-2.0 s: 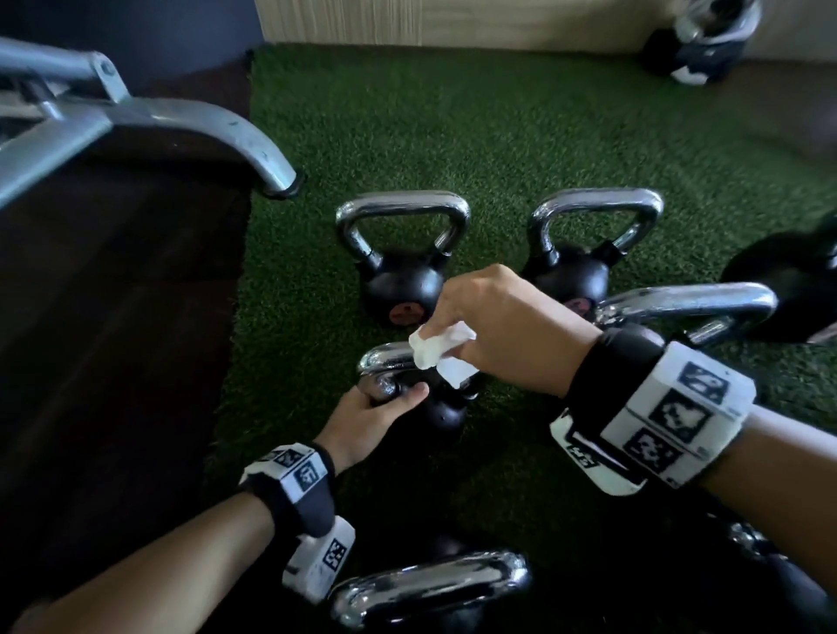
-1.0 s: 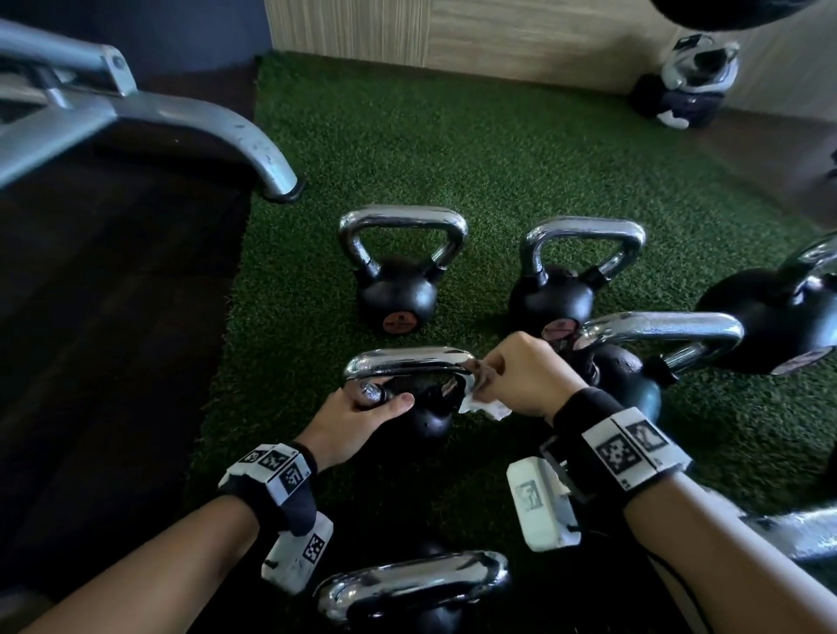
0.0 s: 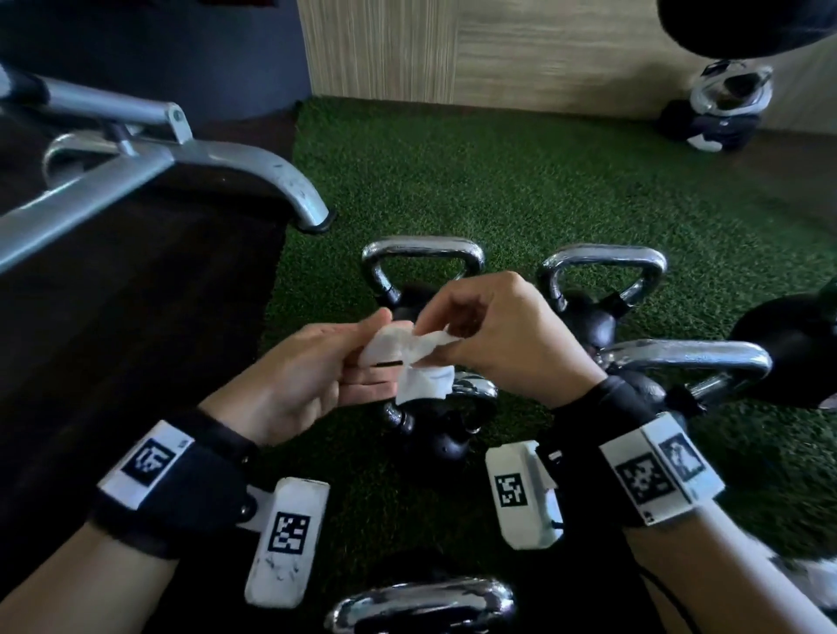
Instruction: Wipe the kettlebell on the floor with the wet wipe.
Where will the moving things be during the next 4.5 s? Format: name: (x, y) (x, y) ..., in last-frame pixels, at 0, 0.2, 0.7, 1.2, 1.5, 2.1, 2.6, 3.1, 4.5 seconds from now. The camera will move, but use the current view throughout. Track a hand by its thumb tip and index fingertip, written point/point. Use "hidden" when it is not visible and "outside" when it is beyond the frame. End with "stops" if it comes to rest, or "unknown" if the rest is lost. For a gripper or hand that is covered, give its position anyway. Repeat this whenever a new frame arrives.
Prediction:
white wet wipe: (413, 358) (416, 353) (434, 375) (400, 382) (374, 389) (375, 422) (407, 361) (410, 358) (402, 446)
black kettlebell with chrome handle: (438, 424) (438, 424) (443, 420) (440, 424) (440, 424) (434, 419) (426, 404) stops
left hand: (388, 316)/(416, 337) (402, 334)/(425, 336) (433, 380)/(444, 359) (397, 390)/(400, 361) (368, 392)/(370, 369) (389, 417)/(385, 437) (406, 363)/(414, 359) (416, 341)/(418, 356) (402, 451)/(406, 436)
right hand: (414, 359)/(422, 337) (407, 344)/(419, 324) (479, 440)/(487, 419) (446, 447)/(465, 426) (447, 448)/(468, 430) (449, 456)/(463, 425) (431, 420)/(443, 419) (426, 419)/(432, 399) (430, 417)/(435, 403)

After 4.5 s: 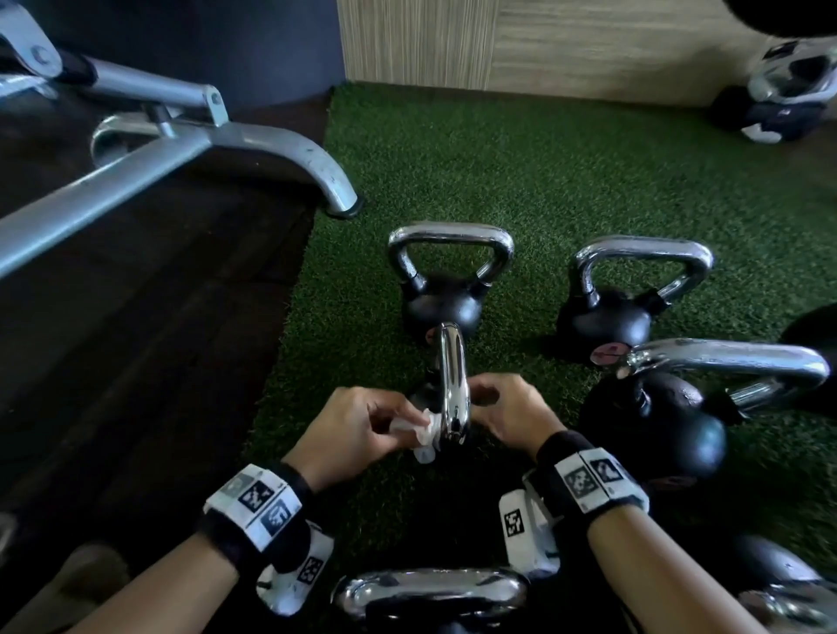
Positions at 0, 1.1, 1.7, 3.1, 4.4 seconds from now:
white wet wipe: (421, 434) (479, 353) (465, 359) (445, 414) (445, 364)
black kettlebell with chrome handle: (446, 396) (449, 399) (443, 397) (429, 389) (434, 397)
left hand: (421, 438)/(426, 424) (480, 467)/(444, 359) (457, 448)/(446, 372) (439, 441)/(444, 395) (438, 454)/(458, 388)
right hand: (450, 407)/(456, 393) (469, 356)/(474, 342) (454, 354)/(454, 337) (432, 404)/(420, 391) (433, 377)/(454, 367)

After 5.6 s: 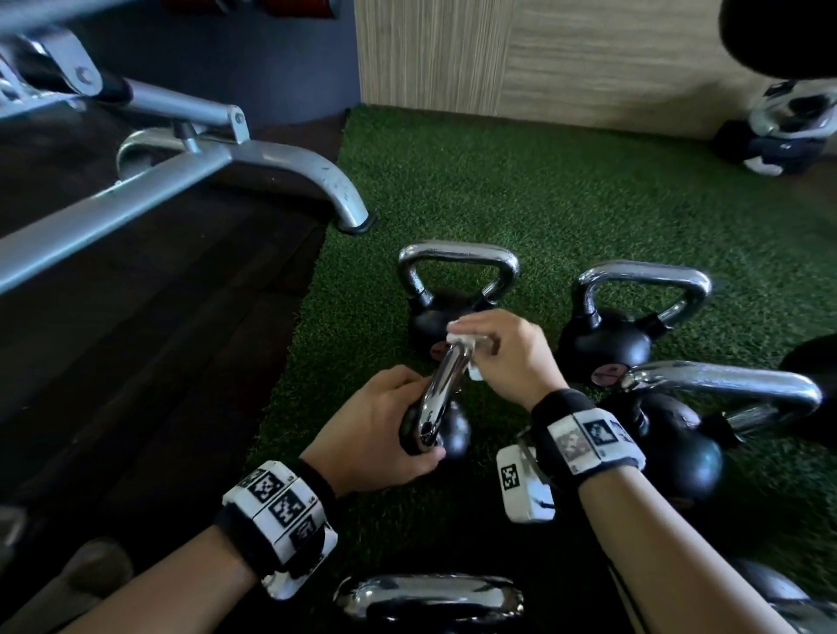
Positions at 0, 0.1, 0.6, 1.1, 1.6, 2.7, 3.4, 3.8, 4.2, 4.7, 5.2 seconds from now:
white wet wipe: (467, 349) (460, 340) (506, 401) (501, 258) (491, 228) (517, 284) (504, 284) (447, 230) (451, 234) (449, 229) (396, 278)
black kettlebell with chrome handle: (452, 301) (452, 301) (452, 301) (452, 301) (450, 298) (451, 293) (449, 272) (449, 272) (449, 272) (452, 300) (451, 299)
left hand: (446, 451)/(444, 385) (440, 451)/(440, 413) (403, 417)/(425, 364) (403, 324)/(391, 293) (445, 314)/(435, 294) (441, 314)/(429, 293) (421, 281)/(421, 290) (425, 215)/(450, 238) (449, 223)/(451, 221) (451, 240)/(450, 240) (386, 275)/(391, 263)
right hand: (485, 350)/(451, 333) (477, 357)/(443, 342) (495, 400)/(482, 391) (501, 253)/(502, 238) (489, 222)/(486, 209) (516, 285)/(516, 275) (511, 277)/(513, 265) (452, 236)/(456, 221) (475, 248)/(495, 202) (476, 311)/(480, 295) (470, 316)/(479, 299)

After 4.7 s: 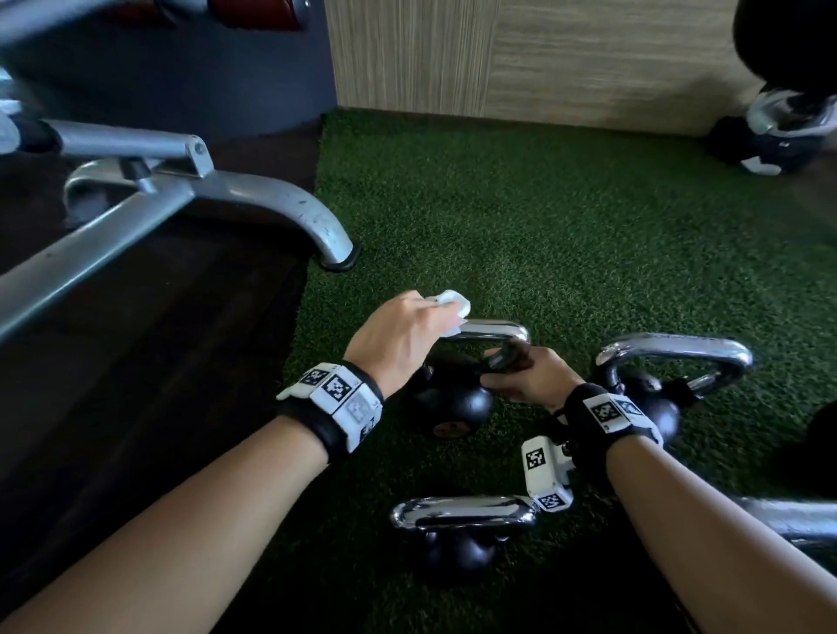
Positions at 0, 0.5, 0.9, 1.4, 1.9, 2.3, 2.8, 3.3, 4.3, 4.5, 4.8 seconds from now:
white wet wipe: (451, 309) (391, 360) (407, 374) (410, 356) (434, 341) (441, 323) (439, 296) (460, 369) (430, 364) (411, 316) (434, 310)
left hand: (455, 323)/(452, 321) (379, 358)/(384, 342) (404, 369)/(413, 367) (418, 344)/(414, 361) (434, 346)/(425, 331) (439, 322)/(430, 321) (443, 301)/(436, 303) (465, 361)/(452, 357) (438, 367)/(419, 359) (405, 313)/(396, 317) (421, 300)/(432, 305)
right hand: (482, 384)/(487, 364) (477, 388)/(485, 367) (478, 388)/(488, 360) (502, 411)/(513, 402) (448, 391)/(461, 385) (446, 388)/(471, 390) (444, 385)/(460, 385) (460, 383)/(476, 390) (488, 362)/(477, 362) (465, 310)/(462, 287) (436, 315)/(440, 284)

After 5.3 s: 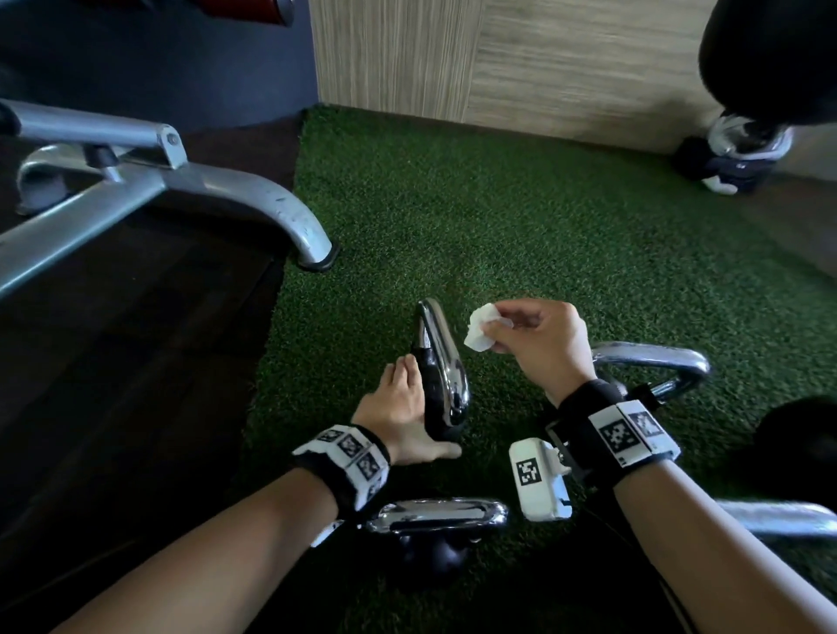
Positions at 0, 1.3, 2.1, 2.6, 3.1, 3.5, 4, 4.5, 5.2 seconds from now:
white wet wipe: (483, 327) (455, 305) (434, 357) (432, 395) (432, 402) (428, 381) (442, 338) (447, 320) (444, 333)
black kettlebell with chrome handle: (439, 373) (425, 374) (425, 366) (421, 363) (422, 371) stops
left hand: (461, 449)/(408, 355) (439, 430)/(427, 355) (444, 421)/(437, 343) (422, 420)/(425, 393) (438, 434)/(428, 380) (438, 437)/(440, 375) (436, 437)/(436, 344) (436, 437)/(424, 364) (438, 436)/(423, 356)
right hand: (485, 324)/(488, 309) (451, 310)/(448, 299) (432, 360)/(439, 346) (426, 389)/(425, 376) (426, 393)/(415, 385) (431, 383)/(413, 375) (436, 346)/(431, 334) (436, 326)/(452, 319) (449, 331)/(448, 335)

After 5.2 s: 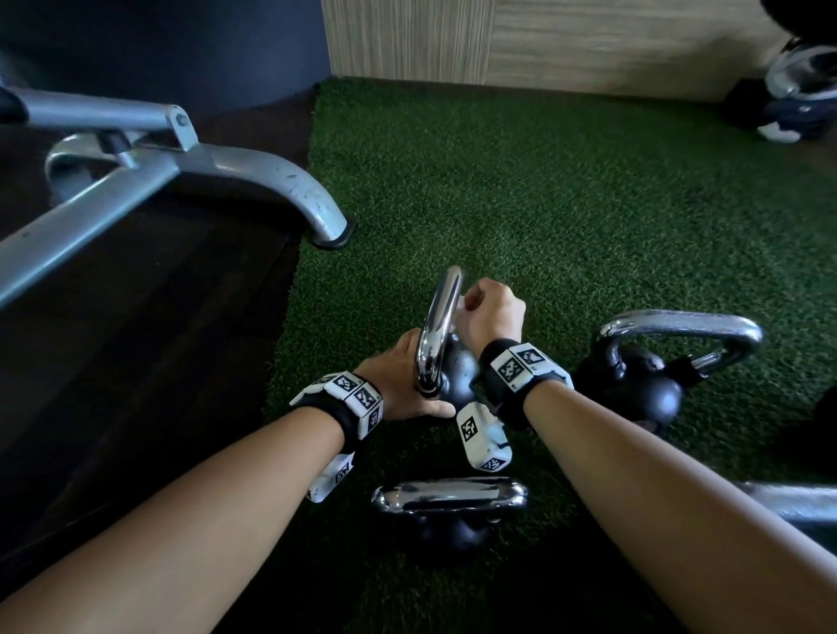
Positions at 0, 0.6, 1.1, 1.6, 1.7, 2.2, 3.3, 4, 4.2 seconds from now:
white wet wipe: (460, 306) (461, 281) (502, 305) (728, 351) (808, 358) outside (705, 319) (757, 328) (756, 346)
left hand: (456, 414)/(440, 331) (457, 365)/(439, 296) (419, 317)/(439, 275) (528, 303)/(538, 268) (558, 321)/(566, 286) (587, 362)/(584, 330) (657, 396)/(571, 367) (637, 395)/(574, 358) (625, 396)/(591, 364)
right hand: (465, 304)/(465, 308) (475, 280)/(438, 267) (505, 311)/(491, 303) (688, 378)/(672, 340) (766, 385)/(741, 345) (821, 330)/(792, 294) (724, 317)/(691, 308) (769, 327)/(753, 325) (764, 351)/(749, 346)

